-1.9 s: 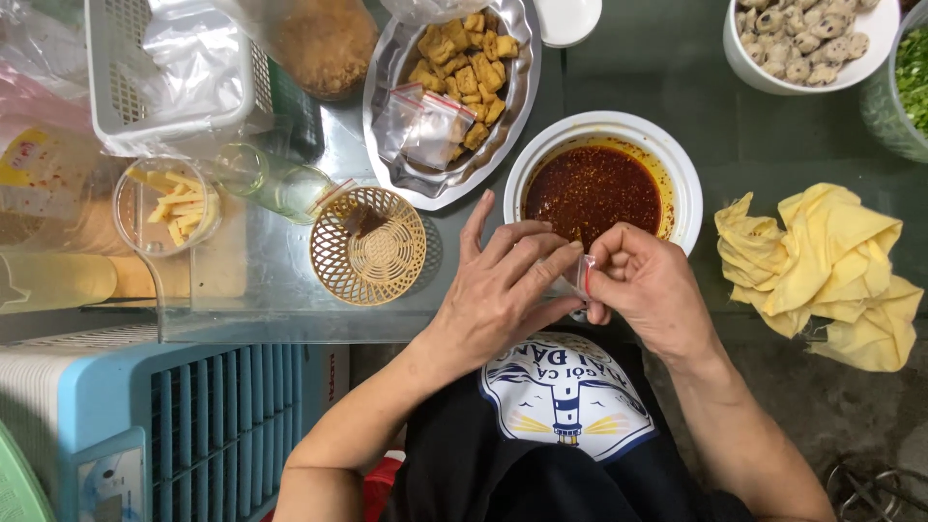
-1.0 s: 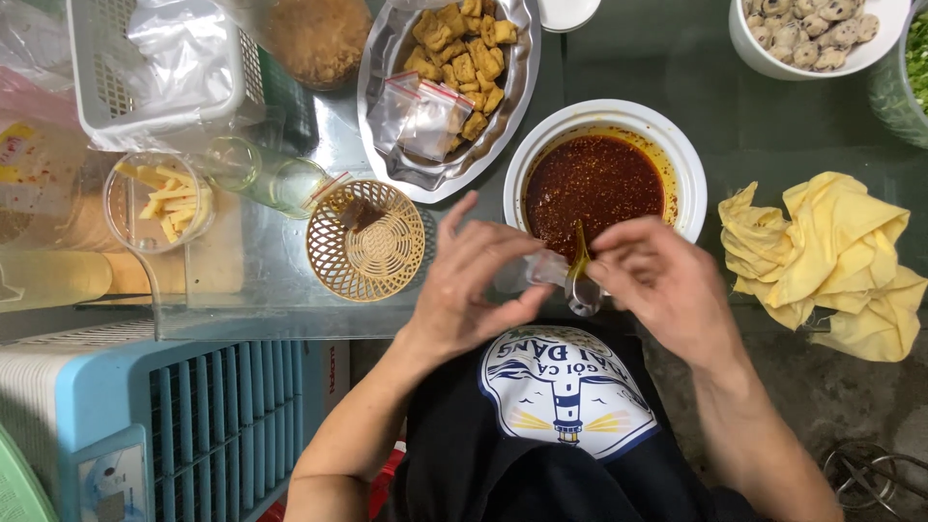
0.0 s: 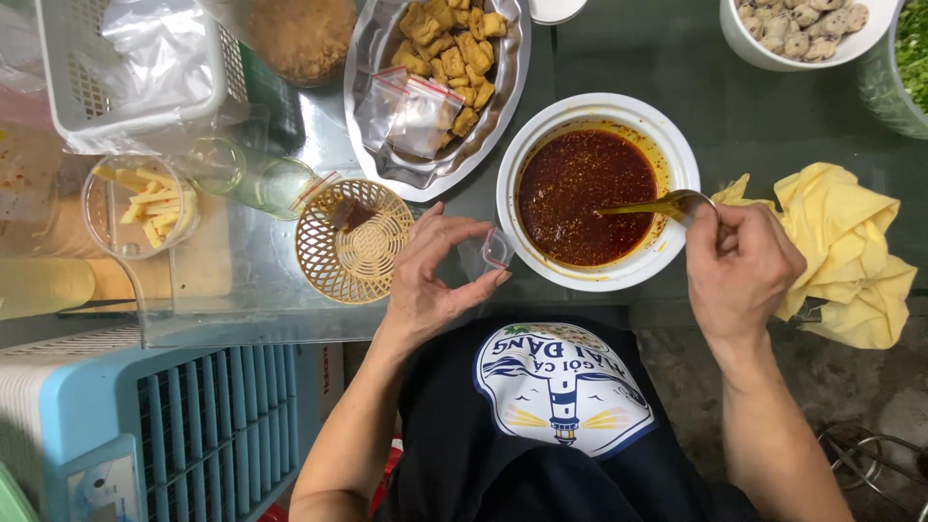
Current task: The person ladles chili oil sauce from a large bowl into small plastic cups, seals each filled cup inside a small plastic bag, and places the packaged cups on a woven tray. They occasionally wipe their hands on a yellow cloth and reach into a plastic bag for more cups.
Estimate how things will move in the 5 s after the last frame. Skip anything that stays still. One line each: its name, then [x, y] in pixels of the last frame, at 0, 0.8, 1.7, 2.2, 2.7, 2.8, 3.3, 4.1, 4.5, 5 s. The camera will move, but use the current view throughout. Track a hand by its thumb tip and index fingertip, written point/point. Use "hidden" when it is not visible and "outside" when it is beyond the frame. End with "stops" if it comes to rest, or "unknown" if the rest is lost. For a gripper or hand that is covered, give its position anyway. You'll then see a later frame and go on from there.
metal spoon: [660, 206] [644, 209] [639, 189] [585, 227] [625, 202] [657, 189] [613, 202] [662, 187] [596, 190] [614, 192]
small clear zip bag with red seal: [489, 251] [516, 231] [538, 221] [530, 217] [519, 217] [505, 215] [476, 221] [537, 216] [532, 211] [529, 211]
left hand: [502, 276]/[486, 229] [523, 258]/[508, 211] [544, 245]/[531, 201] [542, 239]/[519, 195] [531, 239]/[510, 196] [519, 237]/[494, 195] [492, 237]/[465, 199] [544, 237]/[532, 195] [545, 233]/[521, 188] [541, 230]/[517, 189]
right hand: [698, 210]/[702, 226] [686, 195]/[679, 210] [687, 168]/[684, 195] [618, 224]/[627, 211] [698, 202]/[697, 212] [724, 186]/[721, 205] [652, 185]/[647, 200] [722, 164]/[718, 186] [645, 185]/[649, 187] [683, 190]/[686, 199]

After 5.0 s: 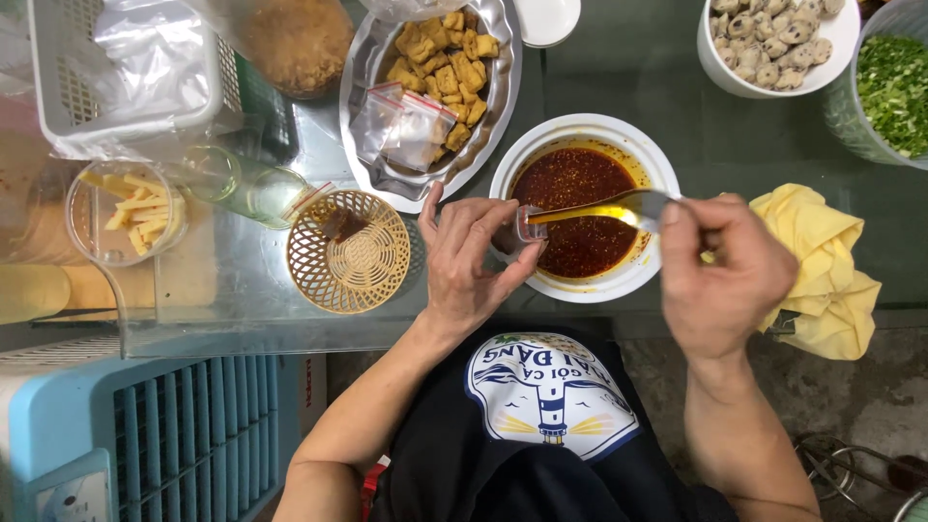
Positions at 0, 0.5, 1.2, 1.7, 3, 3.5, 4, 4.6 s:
metal spoon: [609, 209] [590, 261] [559, 271] stops
small clear zip bag with red seal: [523, 226] [518, 230] [563, 230] [759, 227] [779, 211] [701, 245] [531, 309] [314, 247]
yellow cloth: [809, 267] [809, 267] [809, 267] [870, 278] [786, 258] stops
left hand: [535, 245]/[513, 204] [528, 246]/[504, 206] [559, 243]/[544, 199] [701, 236]/[733, 195] [712, 182]/[707, 178] [673, 231]/[666, 221] [537, 321]/[535, 309] [302, 239]/[297, 237]
right hand: [672, 209]/[675, 218] [600, 273]/[612, 255] [731, 220]/[753, 202] [799, 233]/[797, 207] [818, 197]/[906, 145] [690, 248]/[701, 233] [582, 305]/[583, 293] [687, 237]/[689, 233]

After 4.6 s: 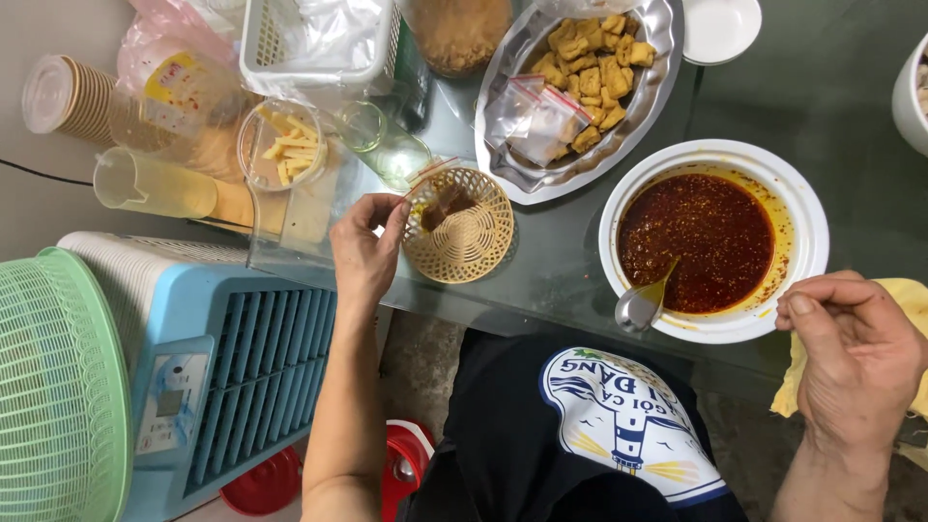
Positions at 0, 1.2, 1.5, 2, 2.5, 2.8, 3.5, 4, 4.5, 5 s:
small clear zip bag with red seal: hidden hidden [495, 112] [525, 98] [653, 277] [690, 270] [700, 282] [672, 282] [667, 297] [685, 323]
left hand: [406, 205]/[402, 202] [508, 139]/[485, 109] [481, 117]/[467, 106] [522, 122]/[526, 111] [626, 257]/[628, 215] [690, 326]/[688, 290] [671, 305]/[677, 297] [666, 317]/[664, 304] [656, 329]/[653, 313] [680, 357]/[719, 295]
right hand: [796, 298]/[800, 294] [800, 296]/[794, 305] [809, 301]/[801, 307] [759, 289]/[763, 269] [691, 300]/[693, 290] [713, 311]/[722, 301] [672, 318]/[690, 316] [673, 316]/[687, 316] [682, 304]/[700, 295] [679, 314]/[685, 306]

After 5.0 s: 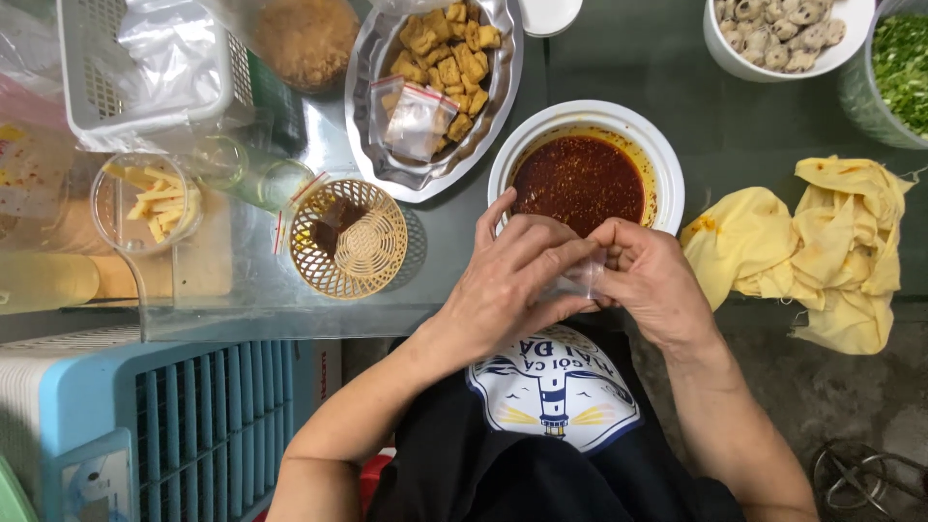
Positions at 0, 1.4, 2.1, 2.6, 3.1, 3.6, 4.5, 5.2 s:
metal spoon: hidden [607, 231] [636, 217] [614, 226] [642, 218] [611, 211] [645, 207] [616, 215]
small clear zip bag with red seal: [580, 276] [475, 330] [480, 313] [479, 254] [518, 232] [522, 231] [482, 227] [492, 225]
left hand: [581, 309]/[593, 241] [478, 370]/[492, 317] [490, 345]/[502, 294] [493, 283]/[485, 228] [522, 255]/[524, 208] [534, 256]/[521, 204] [498, 245]/[475, 201] [505, 245]/[485, 199]
right hand: [576, 267]/[580, 258] [597, 240]/[609, 214] [677, 213]/[680, 209] [652, 213]/[647, 211] [696, 203]/[689, 204] [661, 194]/[663, 184] [703, 201]/[705, 200] [661, 196]/[657, 199]

